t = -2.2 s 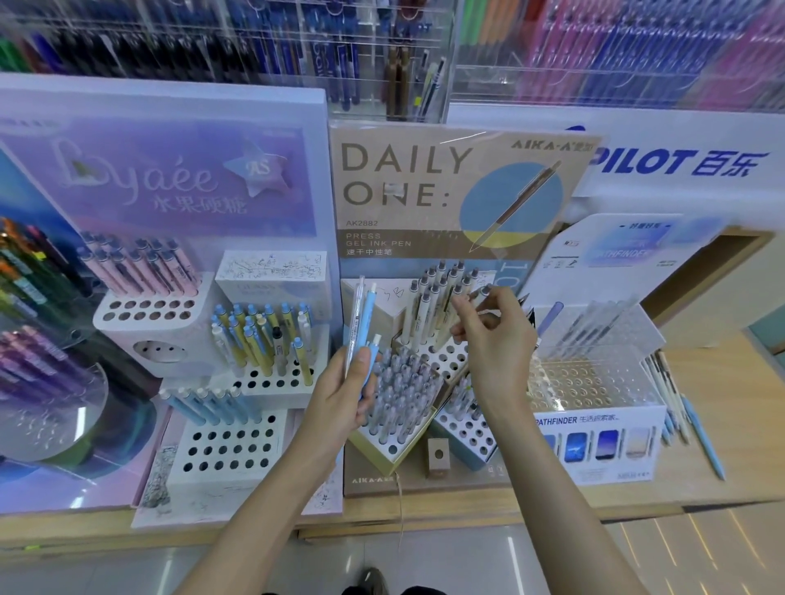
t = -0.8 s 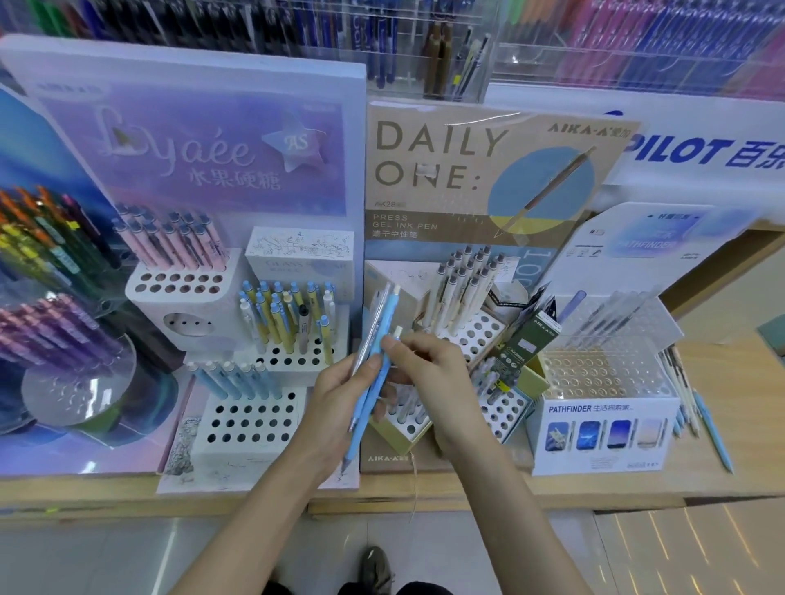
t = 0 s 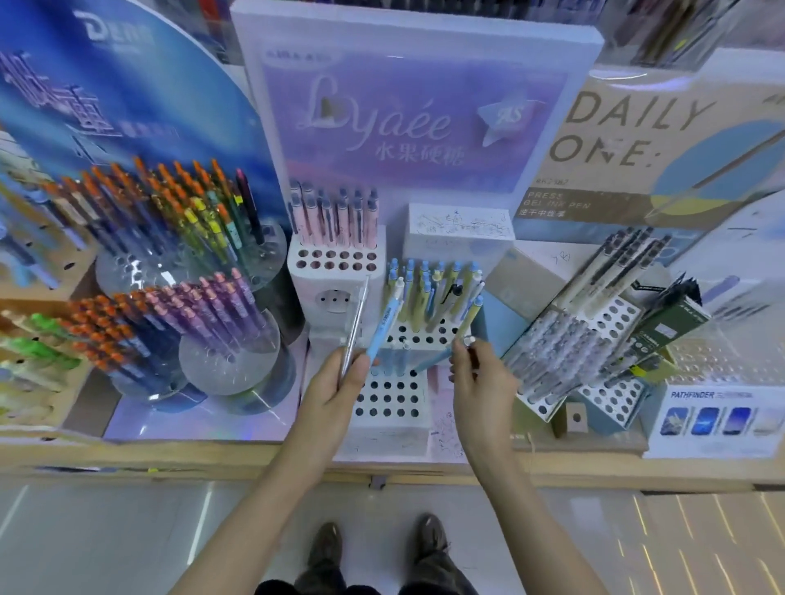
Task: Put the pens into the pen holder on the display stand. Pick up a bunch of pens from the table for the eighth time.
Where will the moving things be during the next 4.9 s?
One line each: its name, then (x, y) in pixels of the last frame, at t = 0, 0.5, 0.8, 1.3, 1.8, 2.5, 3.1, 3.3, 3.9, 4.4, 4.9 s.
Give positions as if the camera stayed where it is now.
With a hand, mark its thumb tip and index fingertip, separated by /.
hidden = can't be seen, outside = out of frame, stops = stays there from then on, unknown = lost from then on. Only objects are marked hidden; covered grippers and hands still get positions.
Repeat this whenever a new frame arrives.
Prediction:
light blue pen: (442, 356) (414, 361) hidden hidden hidden hidden hidden hidden hidden hidden hidden
light blue pen: (384, 325) (361, 335) (369, 345) (440, 380) (434, 372) (423, 356) (423, 356) (423, 356) (423, 356) (423, 356) hidden
clear grey pen: (355, 325) (334, 334) (345, 342) (343, 362) (331, 358) (362, 363) (585, 408) (591, 404) (562, 396) (557, 398) hidden
left hand: (363, 357)/(376, 361) (342, 365)/(358, 365) (350, 367)/(366, 367) (348, 382)/(356, 392) (321, 379)/(333, 385) (341, 387)/(360, 393) (483, 392)/(497, 363) (525, 368)/(539, 336) (528, 383)/(555, 339) (533, 385)/(555, 340) (660, 427)/(680, 410)
right hand: (459, 340)/(458, 364) (423, 348)/(427, 365) (386, 355)/(374, 362) (449, 369)/(441, 375) (437, 362)/(431, 363) (396, 357)/(398, 361) (599, 402)/(587, 424) (604, 401)/(598, 423) (558, 392)/(562, 409) (551, 402)/(560, 400) (769, 488)/(755, 475)

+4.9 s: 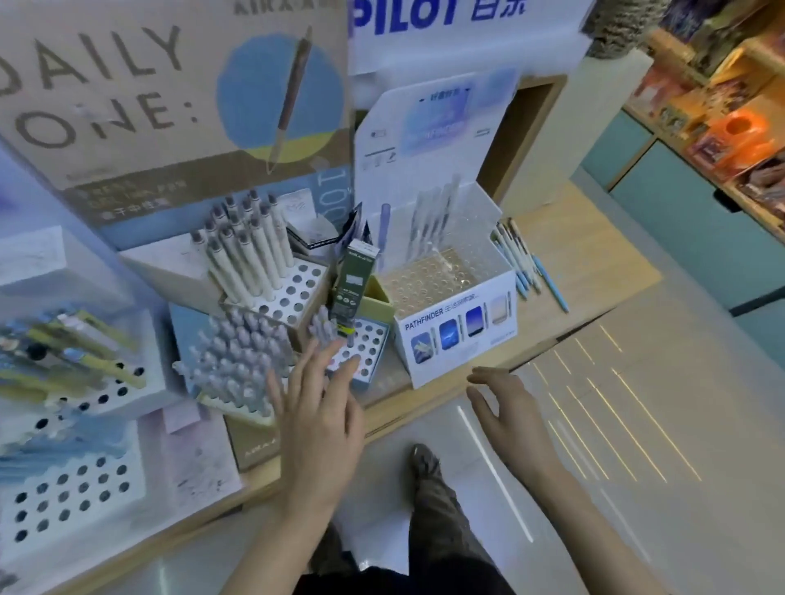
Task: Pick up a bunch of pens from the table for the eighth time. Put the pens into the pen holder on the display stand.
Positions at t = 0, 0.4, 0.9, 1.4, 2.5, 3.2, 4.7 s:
bunch of blue and white pens: (515, 258) (515, 258) (509, 249) (502, 250) (508, 275) (305, 506) outside
light blue pen: (549, 283) (549, 283) (554, 254) (559, 247) (532, 258) (343, 481) (33, 455)
left hand: (344, 392)/(358, 366) (499, 311)/(497, 285) (527, 251)/(476, 257) (523, 262)/(493, 258) (532, 251)/(511, 244) (337, 461)/(320, 456) outside
right hand: (470, 389)/(465, 378) (567, 298)/(563, 294) (563, 270)/(570, 273) (566, 263)/(572, 262) (531, 270)/(537, 274) (303, 440)/(343, 458) (31, 454)/(40, 470)

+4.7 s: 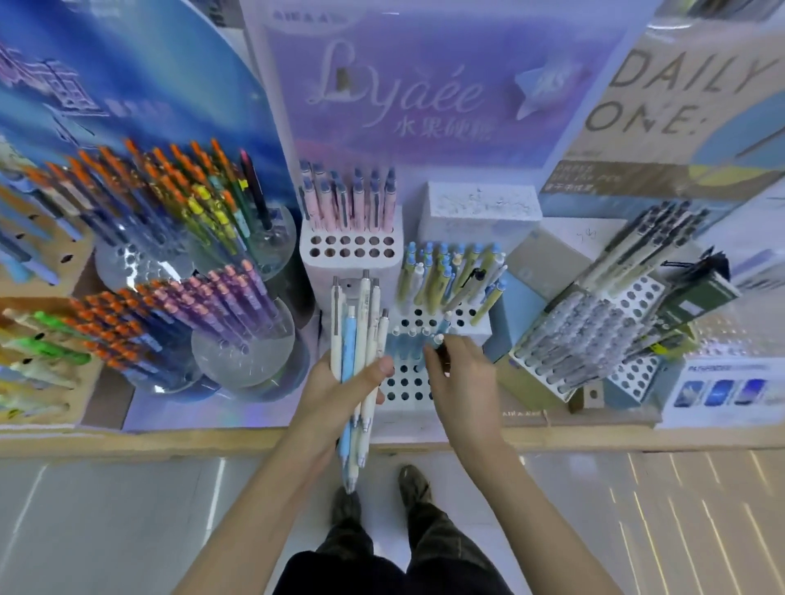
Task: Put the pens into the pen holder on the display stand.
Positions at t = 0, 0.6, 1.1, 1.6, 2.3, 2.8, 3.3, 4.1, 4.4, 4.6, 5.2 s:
bunch of blue and white pens: (357, 374) (352, 370) (415, 343) (550, 297) (593, 306) (589, 314) (591, 316) (608, 312) (615, 313) (610, 315) (617, 321)
white gel pen: hidden hidden (452, 350) (727, 254) (648, 277) (635, 273) (640, 276) hidden hidden hidden hidden
white gel pen: hidden hidden hidden hidden hidden hidden hidden outside (730, 246) (710, 250) (683, 254)
left hand: (392, 360)/(380, 348) (380, 353)/(386, 355) (449, 328)/(458, 327) (592, 277)/(583, 295) (625, 280)/(629, 301) (626, 290)/(617, 301) (628, 294)/(616, 303) (639, 294)/(641, 305) (639, 296)/(652, 306) (639, 299)/(645, 308) (668, 298)/(637, 301)
right hand: (432, 346)/(436, 360) (431, 336)/(446, 353) (464, 291)/(461, 313) (772, 227)/(757, 238) (655, 270)/(656, 270) (642, 258)/(641, 264) (648, 261)/(653, 264) outside (750, 224)/(737, 251) (728, 231)/(723, 256) (686, 238)/(692, 265)

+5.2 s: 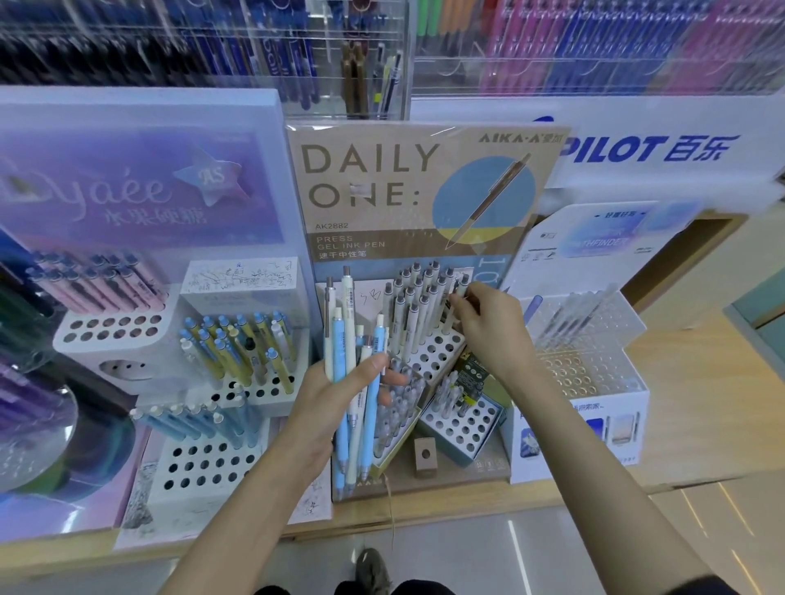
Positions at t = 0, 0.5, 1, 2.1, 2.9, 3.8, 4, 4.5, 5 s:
bunch of blue and white pens: (352, 380) (345, 384) (262, 405) (9, 494) (23, 488) (45, 472) (77, 475) (99, 465) (94, 467)
light blue pen: hidden hidden (295, 405) (176, 446) (166, 435) (192, 429) (192, 429) hidden hidden
left hand: (385, 354)/(387, 358) (374, 355)/(379, 362) (295, 380)/(310, 378) (47, 464)/(80, 481) (58, 457)/(85, 485) (76, 447)/(102, 451) (115, 452)/(126, 453) (135, 440)/(140, 438) (131, 440)/(130, 452)
right hand: (453, 291)/(464, 316) (460, 302)/(469, 280) (312, 342)/(312, 359) (184, 441)/(189, 433) (181, 424)/(190, 412) (246, 379)/(245, 363) (246, 391)/(237, 383) (232, 417)/(223, 398) (180, 439)/(203, 430)

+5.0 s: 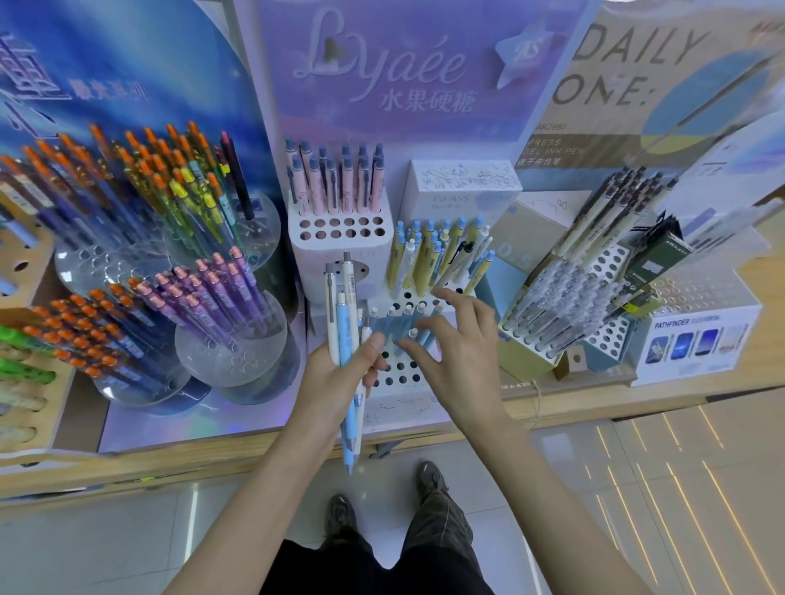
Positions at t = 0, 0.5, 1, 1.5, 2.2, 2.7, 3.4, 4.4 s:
bunch of blue and white pens: (347, 358) (334, 378) (352, 368) (460, 296) (568, 243) (556, 259) (564, 269) (443, 317)
white gel pen: hidden hidden (390, 366) (553, 255) (667, 216) (645, 222) (634, 220) hidden
left hand: (378, 334)/(375, 345) (363, 349)/(369, 355) (382, 350)/(392, 357) (489, 277)/(492, 285) (600, 223)/(599, 249) (593, 237)/(578, 236) (601, 245)/(575, 247) (477, 295)/(469, 297)
right hand: (404, 337)/(420, 330) (384, 313)/(380, 320) (415, 298)/(416, 303) (570, 227)/(569, 216) (672, 206)/(670, 227) (641, 214)/(654, 218) (630, 212)/(640, 217) (566, 227)/(563, 237)

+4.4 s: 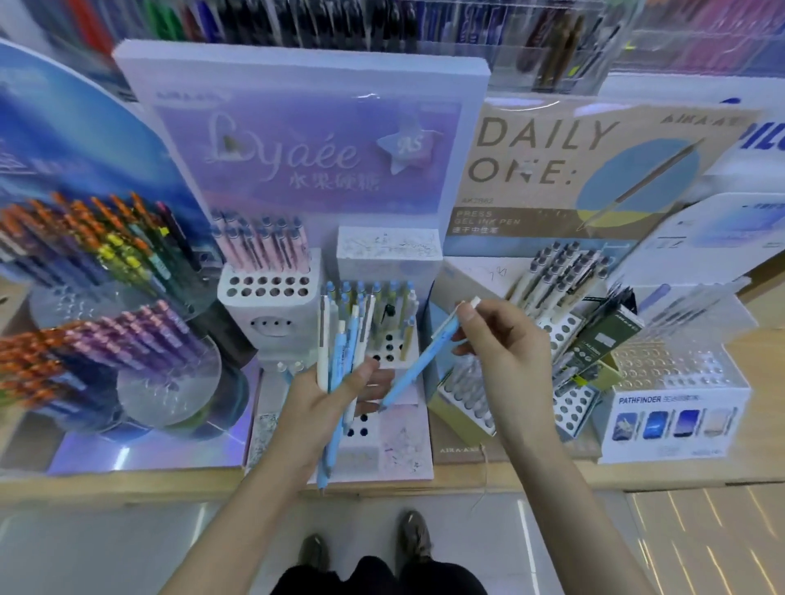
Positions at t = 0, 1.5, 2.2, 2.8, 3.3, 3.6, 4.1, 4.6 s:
bunch of blue and white pens: (340, 383) (176, 435) (200, 433) (299, 372) (395, 343) (424, 335) (434, 337) (464, 346)
light blue pen: (427, 356) (320, 383) hidden hidden hidden hidden hidden hidden
white gel pen: hidden hidden (246, 407) (482, 319) (610, 302) (602, 306) (571, 308) hidden
white gel pen: hidden hidden (196, 380) (297, 316) (392, 290) (420, 283) (429, 285) (466, 298)
left hand: (371, 365)/(378, 363) (196, 410)/(207, 407) (224, 398)/(249, 394) (322, 330)/(333, 342) (411, 315)/(418, 316) (441, 308)/(447, 309) (451, 309)/(455, 312) (495, 331)/(488, 343)
right hand: (461, 305)/(451, 316) (317, 380)/(323, 385) (271, 343)/(278, 375) (500, 306)/(498, 309) (630, 291)/(615, 296) (620, 291)/(607, 301) (571, 295)/(575, 298) (506, 267)/(496, 296)

